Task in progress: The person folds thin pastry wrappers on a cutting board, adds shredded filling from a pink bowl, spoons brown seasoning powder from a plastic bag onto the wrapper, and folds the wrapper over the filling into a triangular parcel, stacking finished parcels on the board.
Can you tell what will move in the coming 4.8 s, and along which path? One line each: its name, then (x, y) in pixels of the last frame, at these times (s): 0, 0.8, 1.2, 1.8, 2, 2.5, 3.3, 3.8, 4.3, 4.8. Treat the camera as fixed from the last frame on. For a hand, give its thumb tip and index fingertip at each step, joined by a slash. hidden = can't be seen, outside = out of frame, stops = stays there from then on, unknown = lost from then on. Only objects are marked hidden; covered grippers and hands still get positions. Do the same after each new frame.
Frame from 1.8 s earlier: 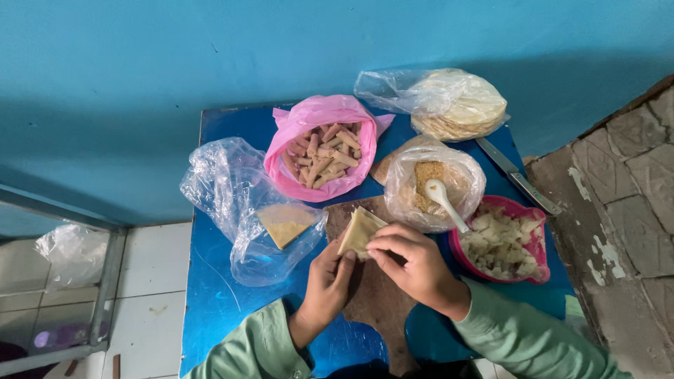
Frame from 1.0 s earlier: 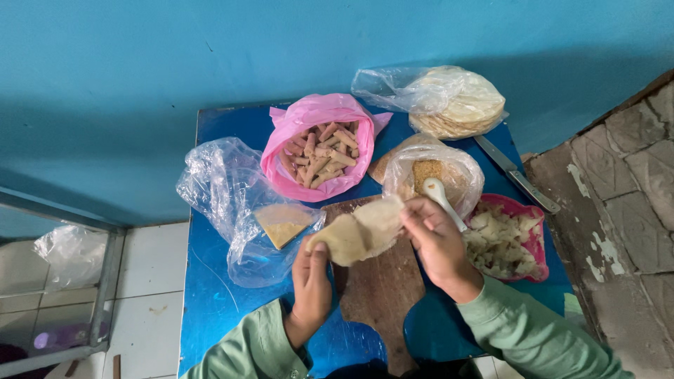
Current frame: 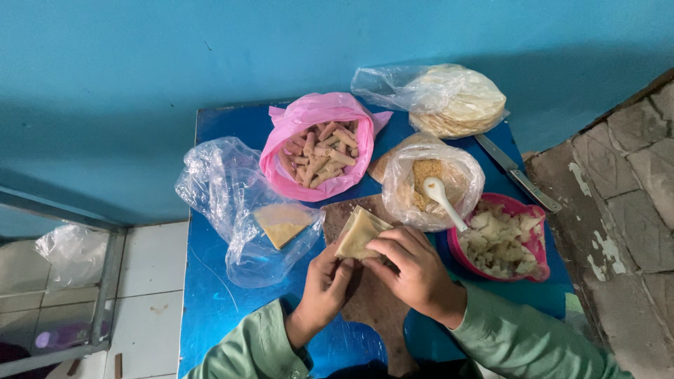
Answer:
small stack of thin pastry wrappers: (359, 234) (351, 248) (354, 251) (338, 254) (325, 246) (328, 245) (354, 246) (330, 243) (333, 244) (345, 246)
thin pastry wrapper: hidden hidden hidden (392, 223) (365, 249) (364, 249) (368, 250) (368, 250) hidden hidden
thin pastry wrapper: hidden hidden hidden hidden hidden hidden hidden (389, 242) (370, 257) (373, 264)
left hand: (349, 260)/(356, 237) (357, 256)/(352, 252) (354, 252)/(354, 249) (317, 251)/(327, 246) (305, 249)/(313, 240) (307, 248)/(316, 241) (360, 259)/(357, 258) (310, 240)/(319, 239) (313, 241)/(321, 239) (333, 246)/(340, 246)
right hand: (369, 262)/(372, 243) (367, 263)/(369, 248) (375, 253)/(373, 249) (405, 220)/(399, 220) (382, 251)/(383, 244) (374, 273)/(369, 267) (375, 262)/(376, 252) (390, 249)/(396, 246) (372, 282)/(376, 277) (366, 291)/(378, 272)

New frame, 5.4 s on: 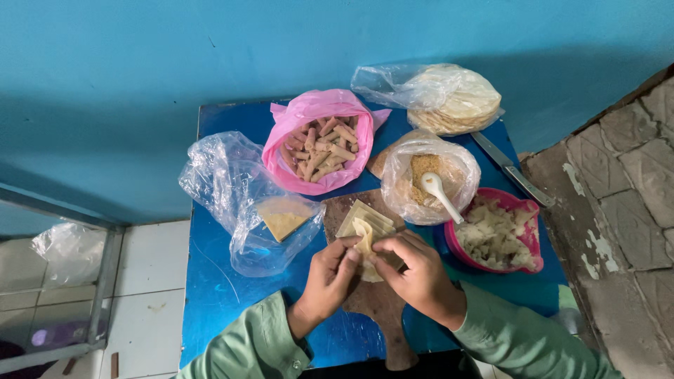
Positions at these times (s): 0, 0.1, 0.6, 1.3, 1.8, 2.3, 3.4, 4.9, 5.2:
small stack of thin pastry wrappers: (364, 240) (362, 239) (339, 238) (347, 237) (375, 271) (379, 277) (366, 256) (374, 284) (374, 284)
thin pastry wrapper: hidden hidden (428, 225) (374, 266) hidden hidden hidden hidden hidden
left hand: (356, 252)/(364, 244) (362, 256)/(361, 245) (330, 239)/(334, 233) (327, 237)/(342, 237) (370, 273)/(370, 275) (372, 284)/(367, 282) (360, 258)/(348, 221) (290, 218)/(286, 209) (285, 219)/(277, 202)
right hand: (373, 259)/(378, 248) (376, 258)/(378, 248) (431, 234)/(434, 229) (373, 296)/(382, 283) (389, 273)/(381, 255) (392, 278)/(395, 272) (387, 277)/(395, 246) (391, 278)/(392, 246) (389, 279)/(389, 250)

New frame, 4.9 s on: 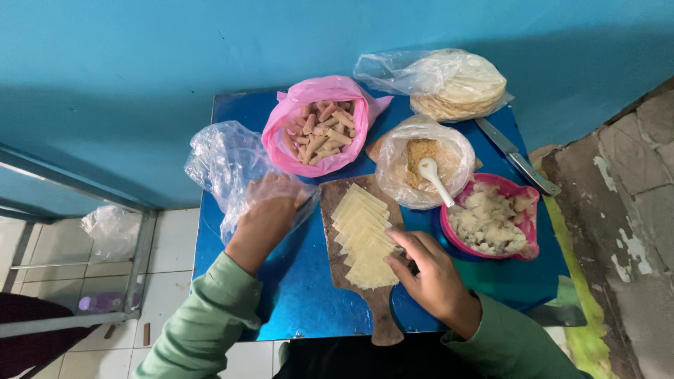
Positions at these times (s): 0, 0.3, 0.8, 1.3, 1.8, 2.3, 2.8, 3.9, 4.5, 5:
small stack of thin pastry wrappers: (370, 267) (370, 267) (379, 285) stops
left hand: (295, 203)/(292, 194) (289, 202)/(283, 187) (370, 286)/(363, 278) (367, 279)/(363, 262) (363, 286)/(359, 266) (359, 286)/(353, 273) stops
right hand: (388, 262)/(389, 231) (384, 263)/(385, 235) (391, 286)/(396, 284) (387, 273)/(393, 269) (418, 278)/(429, 248) (487, 274)/(500, 226) (500, 278)/(519, 238) (522, 287)/(515, 241) (520, 283)/(521, 248) (519, 287)/(518, 260)

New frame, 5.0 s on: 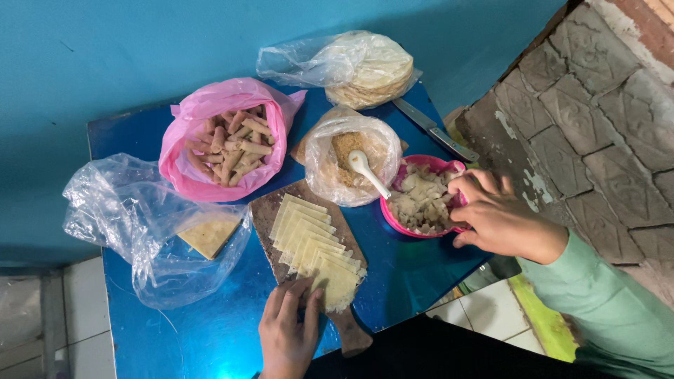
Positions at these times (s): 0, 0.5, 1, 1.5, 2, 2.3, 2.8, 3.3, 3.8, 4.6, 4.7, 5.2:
small lump of pale filling: hidden (468, 216) (361, 266) (330, 267) (325, 273) hidden hidden hidden hidden hidden hidden hidden
left hand: (318, 293)/(308, 283) (367, 353)/(362, 323) (324, 305)/(312, 278) (317, 293)/(292, 256) (317, 301)/(292, 261) (315, 297)/(292, 258) (302, 282)/(272, 245) (299, 254)/(279, 216) (304, 260)/(283, 220) stops
right hand: (459, 248)/(454, 223) (457, 237)/(469, 220) (385, 281)/(354, 260) (362, 265)/(330, 252) (361, 265)/(313, 276) (348, 231)/(297, 236) (337, 229)/(288, 227) (346, 219)/(303, 219) (337, 197)/(294, 194) (358, 242)/(306, 240) (359, 255)/(305, 258) (367, 256)/(321, 264)

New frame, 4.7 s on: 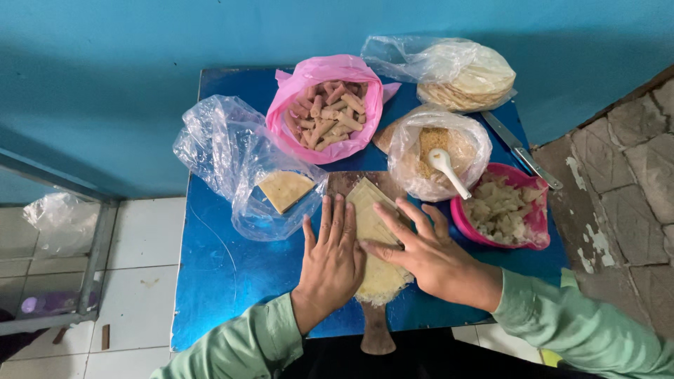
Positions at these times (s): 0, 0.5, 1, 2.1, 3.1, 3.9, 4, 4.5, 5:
right hand: (414, 256)/(362, 243) (422, 259)/(375, 254) (408, 267)/(368, 257) (416, 244)/(376, 229) (402, 198)/(359, 183) (406, 319)/(396, 293) (411, 289)/(388, 267) (404, 245)/(369, 224) (385, 315)/(371, 261)

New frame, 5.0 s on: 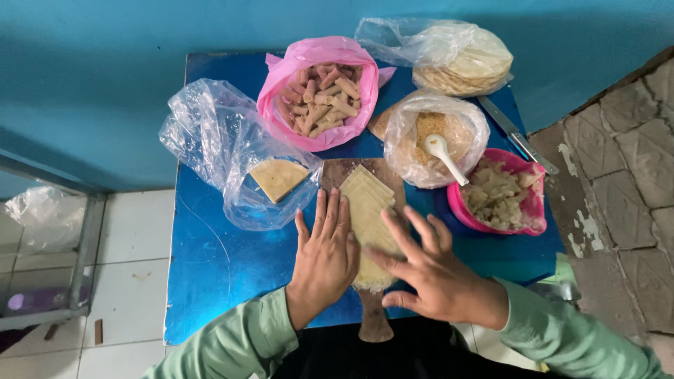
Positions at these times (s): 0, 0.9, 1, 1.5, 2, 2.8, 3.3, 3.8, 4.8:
right hand: (382, 303)/(367, 250) (404, 207)/(366, 190) (408, 201)/(374, 182) (416, 250)/(370, 240) (429, 254)/(397, 245) (413, 206)/(376, 188) (410, 200)/(385, 182) (392, 185)/(366, 165) (413, 269)/(384, 242)

